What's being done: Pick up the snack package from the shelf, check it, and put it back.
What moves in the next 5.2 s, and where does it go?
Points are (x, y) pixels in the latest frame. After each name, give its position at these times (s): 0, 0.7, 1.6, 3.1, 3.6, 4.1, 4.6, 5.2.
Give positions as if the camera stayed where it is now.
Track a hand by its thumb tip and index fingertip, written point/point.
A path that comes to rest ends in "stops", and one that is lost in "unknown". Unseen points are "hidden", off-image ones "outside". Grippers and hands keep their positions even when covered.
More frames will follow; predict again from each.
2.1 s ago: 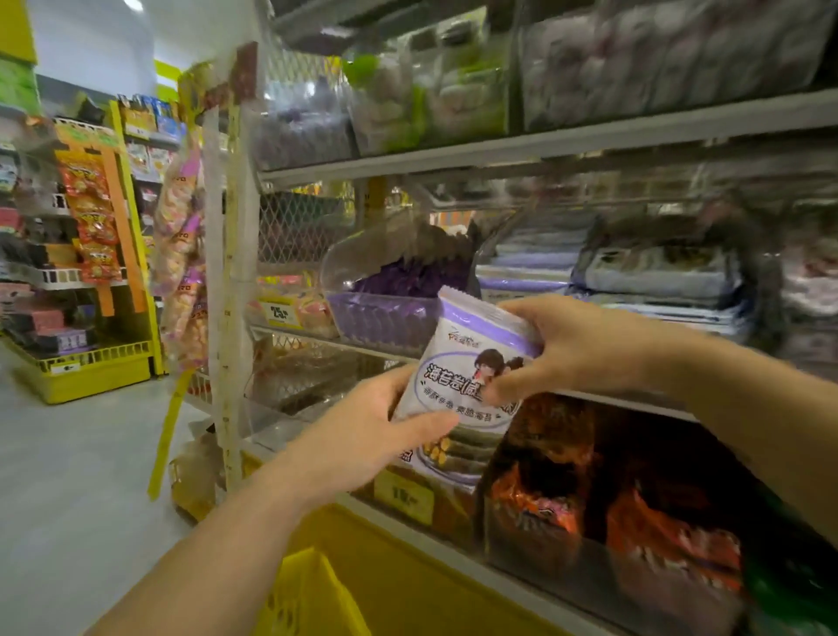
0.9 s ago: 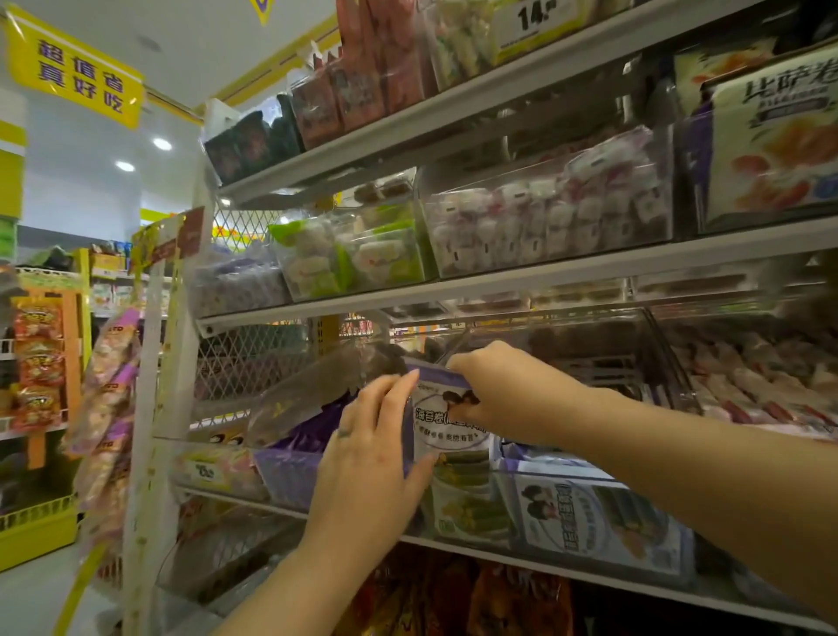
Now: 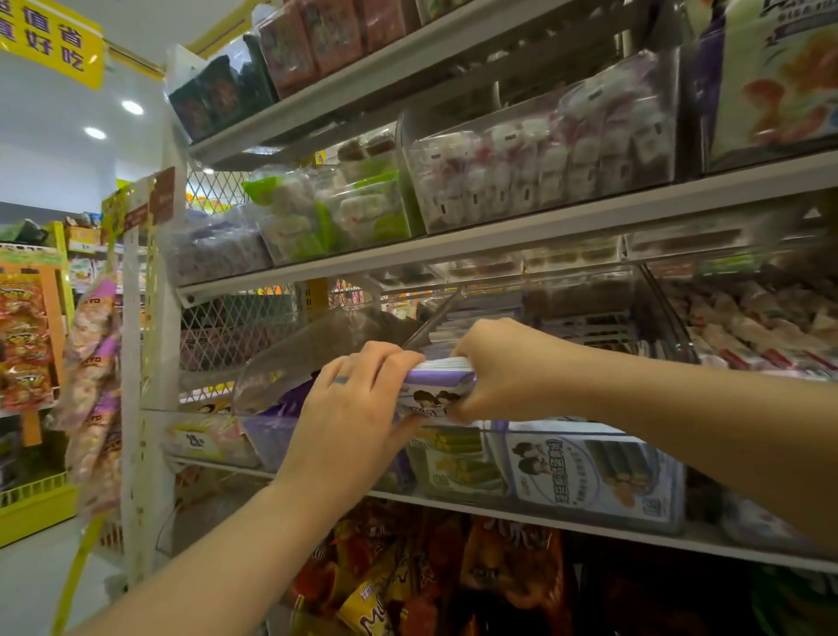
white and purple seaweed roll packet: (564, 392) (564, 392) (564, 392) hidden (573, 360) (478, 324) outside outside
left hand: (416, 426)/(410, 360) (442, 406)/(432, 334) (418, 368)/(427, 342) (458, 419)/(440, 351) (480, 371)/(491, 332) (402, 327)/(417, 315) (175, 613)/(201, 570) outside
right hand: (444, 410)/(458, 393) (447, 404)/(471, 380) (482, 389)/(448, 390) (467, 387)/(446, 345) (562, 391)/(547, 339) (488, 371)/(485, 271) (202, 634)/(230, 551) outside

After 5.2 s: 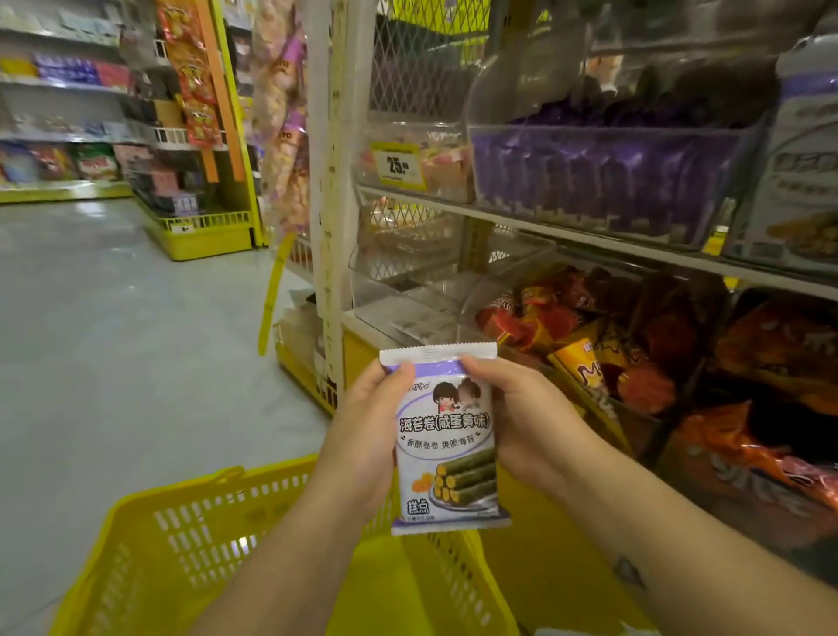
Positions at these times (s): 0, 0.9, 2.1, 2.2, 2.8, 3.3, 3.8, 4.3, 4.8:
white and purple seaweed roll packet: (445, 439) (481, 368) (436, 374) (451, 377) (454, 383) (432, 365) (460, 364) (447, 398) (460, 392)
left hand: (413, 366)/(433, 360) (460, 435)/(461, 379) (441, 380)/(446, 349) (442, 387)/(448, 341) (428, 393)/(427, 330) (407, 364)/(382, 323) (434, 367)/(427, 335) (411, 380)/(406, 336) (462, 414)/(417, 330)
right hand: (454, 363)/(427, 368) (484, 370)/(457, 379) (458, 380)/(454, 329) (472, 367)/(472, 323) (484, 361)/(462, 309) (475, 406)/(461, 350) (460, 395)/(443, 364) (435, 436)/(419, 388) (457, 416)/(439, 389)

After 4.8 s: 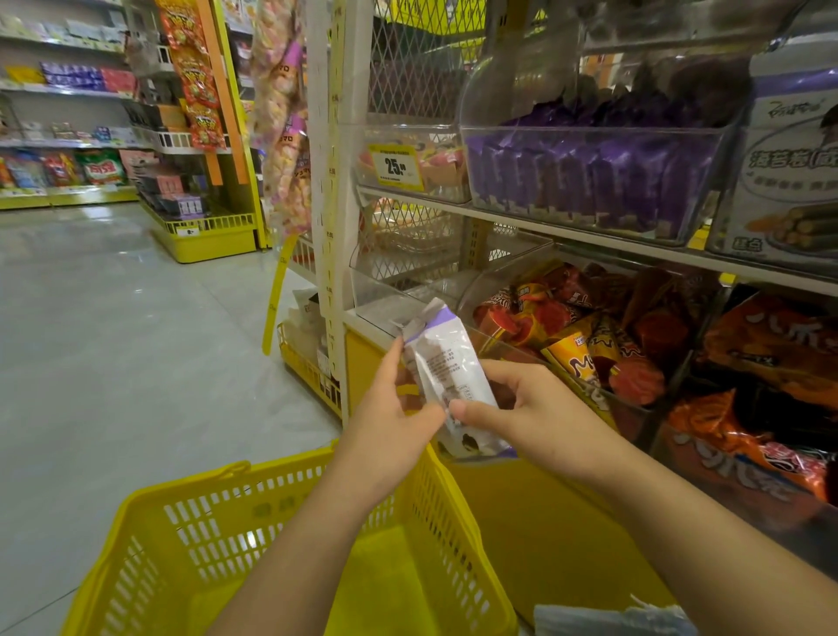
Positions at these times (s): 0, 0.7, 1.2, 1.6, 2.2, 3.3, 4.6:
white and purple seaweed roll packet: (453, 383) (536, 332) outside outside outside stops
left hand: (457, 404)/(414, 325) (566, 344)/(564, 296) outside outside outside outside outside
right hand: (452, 406)/(434, 381) (547, 377)/(538, 303) outside outside outside outside unknown

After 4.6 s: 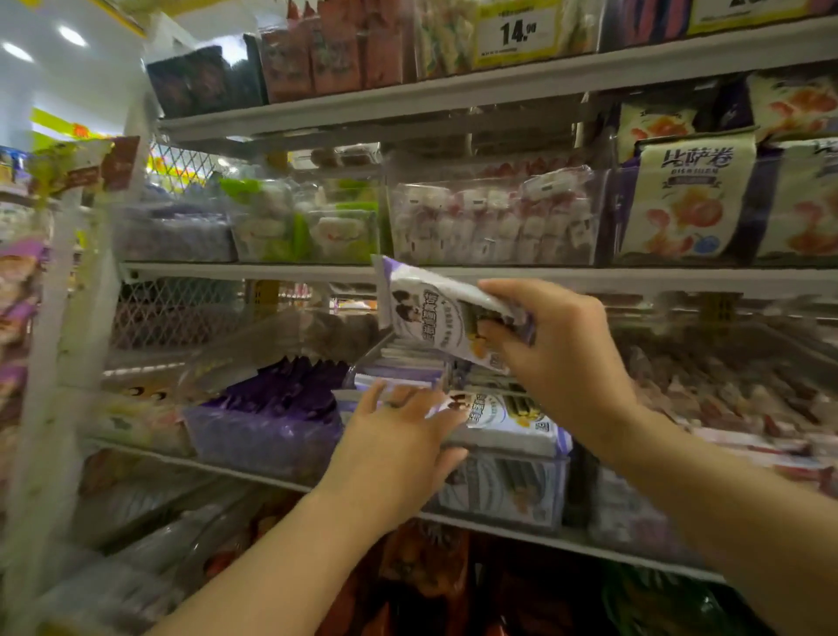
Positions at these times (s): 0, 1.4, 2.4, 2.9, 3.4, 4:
white and purple seaweed roll packet: (452, 317) outside outside outside outside outside
left hand: (465, 443)/(467, 394) outside outside outside outside outside
right hand: (483, 329)/(478, 280) outside outside outside outside outside

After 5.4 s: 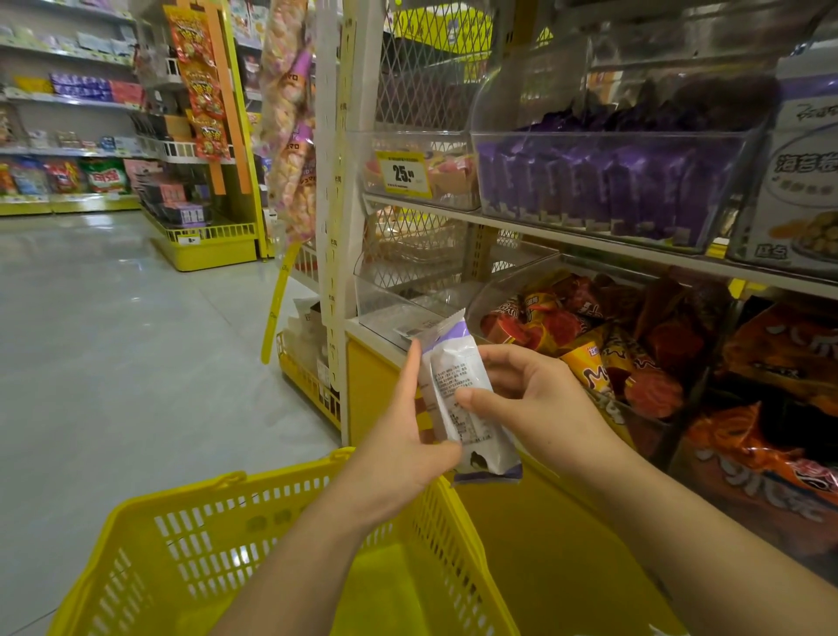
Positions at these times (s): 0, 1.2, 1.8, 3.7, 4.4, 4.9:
white and purple seaweed roll packet: (463, 399) (443, 379) (757, 266) hidden hidden hidden
left hand: (468, 451)/(423, 332) (429, 397)/(442, 341) (705, 312)/(718, 130) outside outside outside
right hand: (459, 397)/(457, 359) (479, 410)/(455, 341) outside/(831, 150) outside outside outside

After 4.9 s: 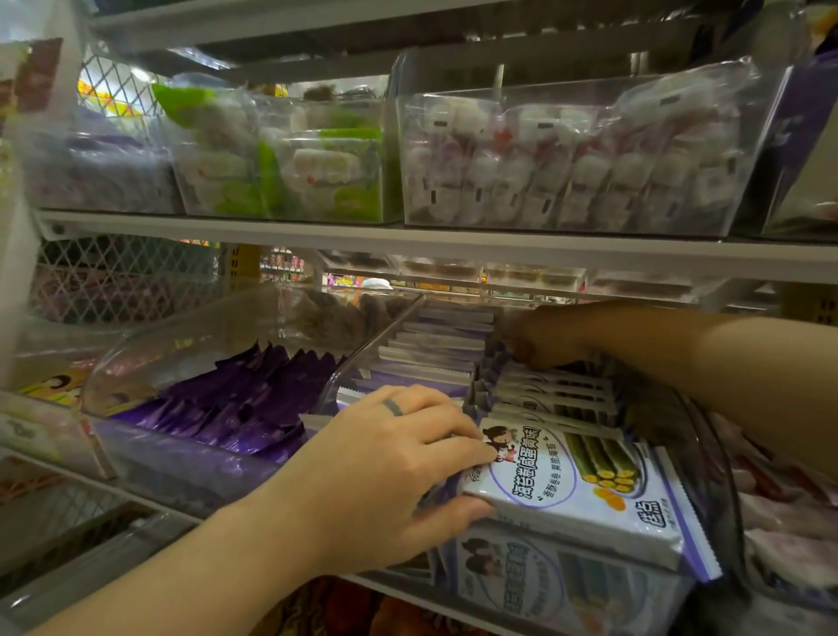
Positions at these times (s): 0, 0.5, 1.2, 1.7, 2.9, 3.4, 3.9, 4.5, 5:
white and purple seaweed roll packet: hidden hidden (538, 346) (549, 280) outside outside outside outside outside
left hand: (490, 502)/(489, 457) (486, 508)/(491, 460) (487, 514)/(498, 469) (488, 474)/(483, 384) outside outside outside outside outside
right hand: (520, 354)/(487, 347) (520, 353)/(494, 343) (523, 336)/(528, 315) (555, 272)/(556, 250) outside outside outside outside outside

